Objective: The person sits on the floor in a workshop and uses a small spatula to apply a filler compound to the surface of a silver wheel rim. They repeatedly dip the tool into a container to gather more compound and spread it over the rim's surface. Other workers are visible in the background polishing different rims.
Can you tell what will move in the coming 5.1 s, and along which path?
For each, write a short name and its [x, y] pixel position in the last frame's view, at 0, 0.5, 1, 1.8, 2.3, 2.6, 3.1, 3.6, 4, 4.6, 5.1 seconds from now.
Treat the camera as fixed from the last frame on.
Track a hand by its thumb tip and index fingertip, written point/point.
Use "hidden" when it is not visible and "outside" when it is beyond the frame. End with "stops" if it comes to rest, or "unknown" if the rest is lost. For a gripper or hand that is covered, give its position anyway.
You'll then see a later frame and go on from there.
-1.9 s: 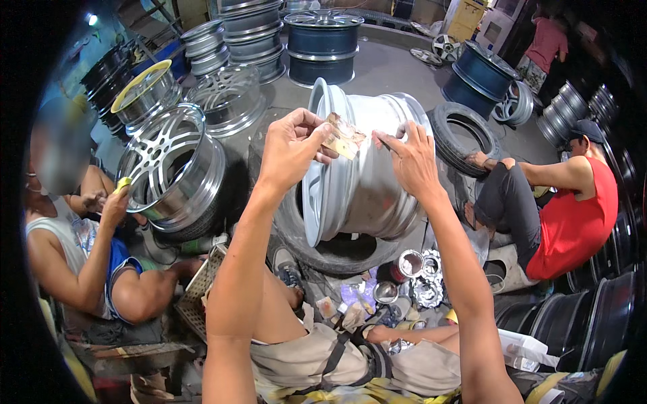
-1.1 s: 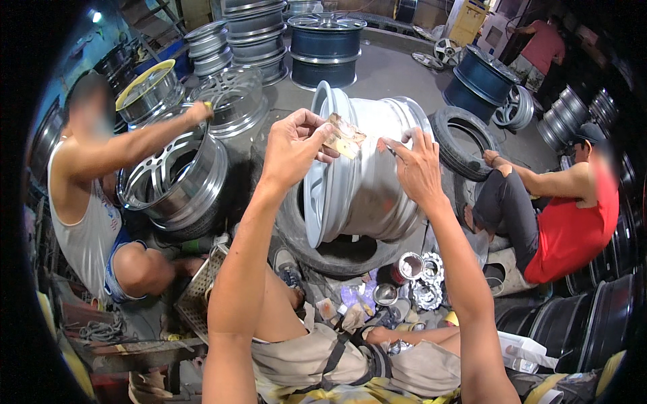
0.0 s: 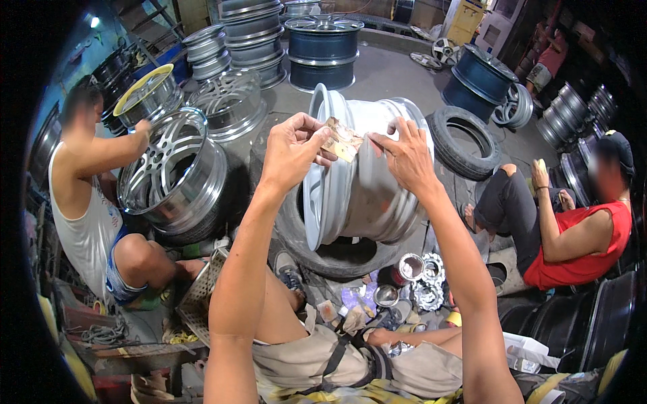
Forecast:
right hand: [391, 149]/[376, 136] [398, 151]/[381, 136] [411, 166]/[392, 148] [405, 159]/[388, 142] [404, 158]/[387, 143] [405, 163]/[390, 146] [403, 168]/[389, 150] [395, 153]/[380, 139] [399, 168]/[382, 152] [400, 167]/[386, 149] [394, 167]/[378, 152]

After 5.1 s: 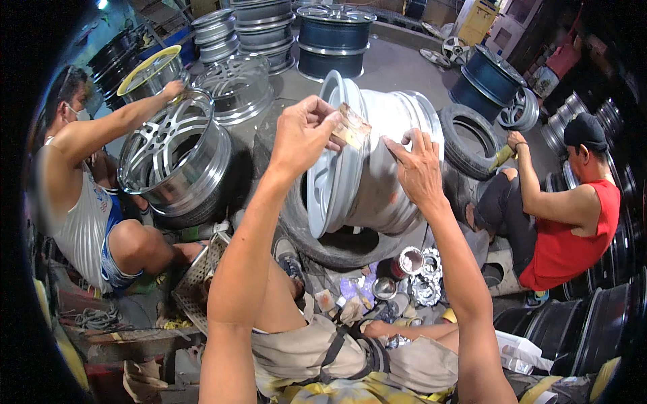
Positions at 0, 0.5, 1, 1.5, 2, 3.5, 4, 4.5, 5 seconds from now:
cardboard scrap with filler: [352, 127] [330, 217] [338, 225] [349, 110] [315, 245] [296, 134] [343, 157] [301, 142] [300, 141]
left hand: [338, 115]/[337, 118] [326, 206]/[322, 199] [341, 224]/[334, 222] [335, 101]/[335, 103] [317, 233]/[311, 227] [282, 120]/[280, 124] [337, 143]/[329, 144] [290, 128]/[285, 132] [289, 127]/[284, 130]
right hand: [404, 156]/[389, 140] [426, 223]/[434, 211] [408, 224]/[404, 226] [429, 133]/[427, 150] [392, 230]/[398, 228] [430, 212]/[434, 203] [375, 190]/[363, 170] [372, 160]/[363, 145] [361, 117]/[349, 109]

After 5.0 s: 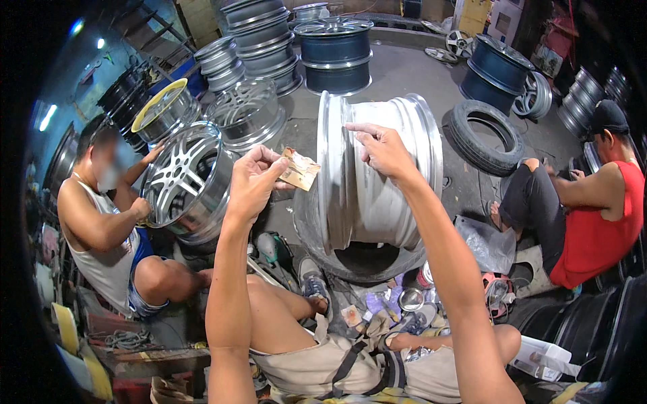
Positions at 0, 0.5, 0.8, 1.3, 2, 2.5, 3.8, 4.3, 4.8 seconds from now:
cardboard scrap with filler: [299, 170] [304, 172] [304, 173] [301, 170] [305, 171] [329, 166] [439, 187] [455, 193] [451, 192]
left hand: [287, 158]/[283, 161] [291, 159]/[288, 163] [291, 161]/[288, 164] [289, 157]/[285, 161] [295, 158]/[289, 161] [313, 153]/[309, 159] [432, 174]/[427, 178] [449, 180]/[444, 183] [444, 178]/[439, 183]
right hand: [360, 136]/[348, 129] [366, 142]/[353, 131] [367, 147]/[352, 134] [361, 168]/[347, 154] [360, 200]/[347, 179] [390, 181]/[376, 165] [403, 266]/[394, 253] [419, 260]/[412, 247] [477, 223]/[471, 205]

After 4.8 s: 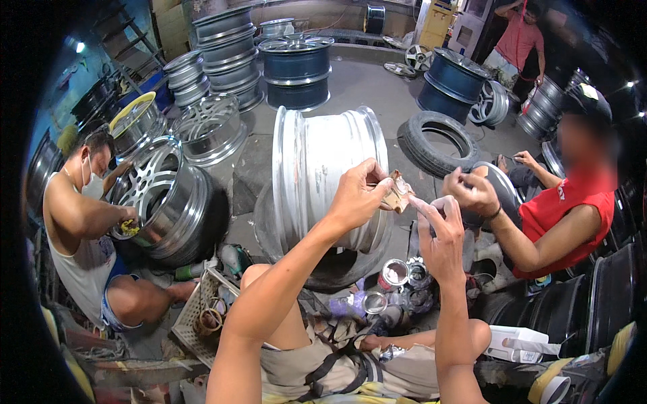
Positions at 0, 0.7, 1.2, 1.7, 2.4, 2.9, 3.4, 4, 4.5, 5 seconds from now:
cardboard scrap with filler: [397, 192] [347, 144] [253, 133] [260, 136] [269, 136] [275, 137] [284, 143] [270, 136] stops
left hand: [390, 180]/[386, 184] [332, 137]/[331, 142] [237, 129]/[240, 134] [244, 130]/[246, 135] [253, 131]/[254, 135] [259, 131]/[258, 136] [268, 135]/[268, 141] [254, 130]/[255, 135] [256, 132]/[256, 138] [259, 132]/[259, 139]
right hand: [423, 217]/[416, 201] [400, 209]/[389, 200] [314, 150]/[304, 143] [318, 161]/[307, 151] [319, 160]/[303, 150] [321, 172]/[308, 159] [321, 156]/[306, 140] [315, 164]/[304, 158] [316, 168]/[305, 154] [315, 194]/[304, 177]

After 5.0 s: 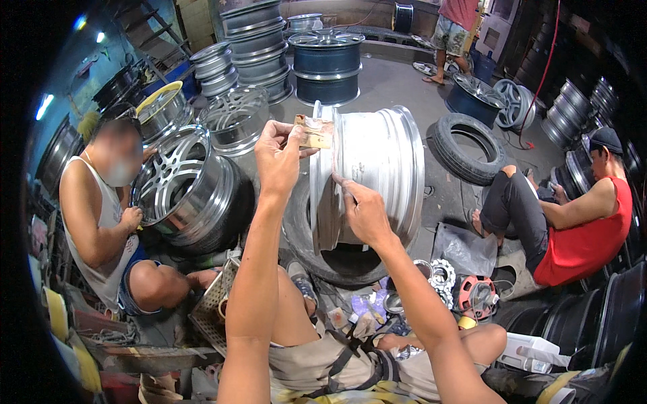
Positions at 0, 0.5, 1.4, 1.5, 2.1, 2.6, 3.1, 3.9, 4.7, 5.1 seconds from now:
cardboard scrap with filler: [314, 133] [309, 132] [312, 143] [338, 160] [380, 300] [378, 301] [376, 301] [374, 292] [369, 298] [367, 298]
left hand: [299, 125]/[298, 132] [293, 125]/[293, 129] [300, 136]/[300, 138] [328, 152]/[327, 154] [374, 296]/[372, 297] [355, 326]/[345, 325] [369, 302]/[373, 302] [370, 298]/[373, 298] [368, 304]/[368, 308] [354, 327]/[350, 323]
right hand: [351, 190]/[341, 173] [352, 191]/[338, 175] [428, 236]/[421, 217] [457, 246]/[455, 228] [461, 269]/[461, 262] [415, 294]/[414, 288] [385, 309]/[380, 310] [376, 300]/[372, 301] [371, 310]/[367, 311] [386, 313]/[392, 314]

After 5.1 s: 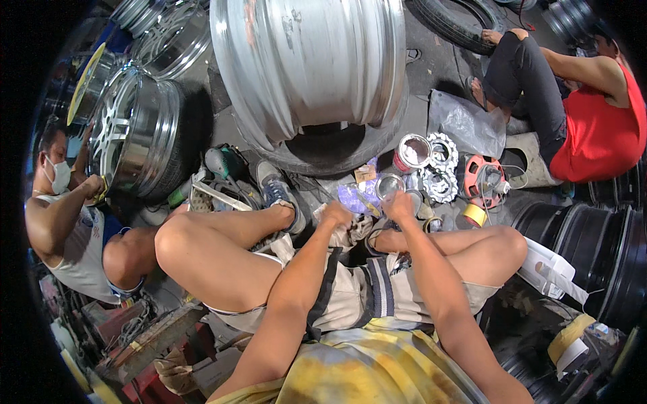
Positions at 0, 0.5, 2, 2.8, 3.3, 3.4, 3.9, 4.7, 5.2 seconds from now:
cardboard scrap with filler: [357, 186] [355, 186] [358, 183] [361, 227] [379, 190] [383, 173] [393, 114] [387, 95] [312, 54]
small metal spatula: hidden hidden [423, 152] [418, 148] [426, 153] [435, 148] [431, 130] [402, 125] [357, 177]
left hand: [348, 221]/[344, 217] [360, 185]/[355, 185] [342, 173]/[338, 169] [349, 213]/[347, 208] [374, 180]/[369, 176] [374, 166]/[368, 165] [375, 115]/[371, 118] [366, 101]/[357, 104] [284, 66]/[282, 67]
right hand: [381, 202]/[389, 202] [371, 210]/[376, 200] [430, 153]/[432, 152] [417, 152]/[423, 150] [444, 151]/[443, 151] [448, 147]/[446, 149] [452, 132]/[445, 134] [404, 144]/[410, 119] [365, 189]/[363, 182]

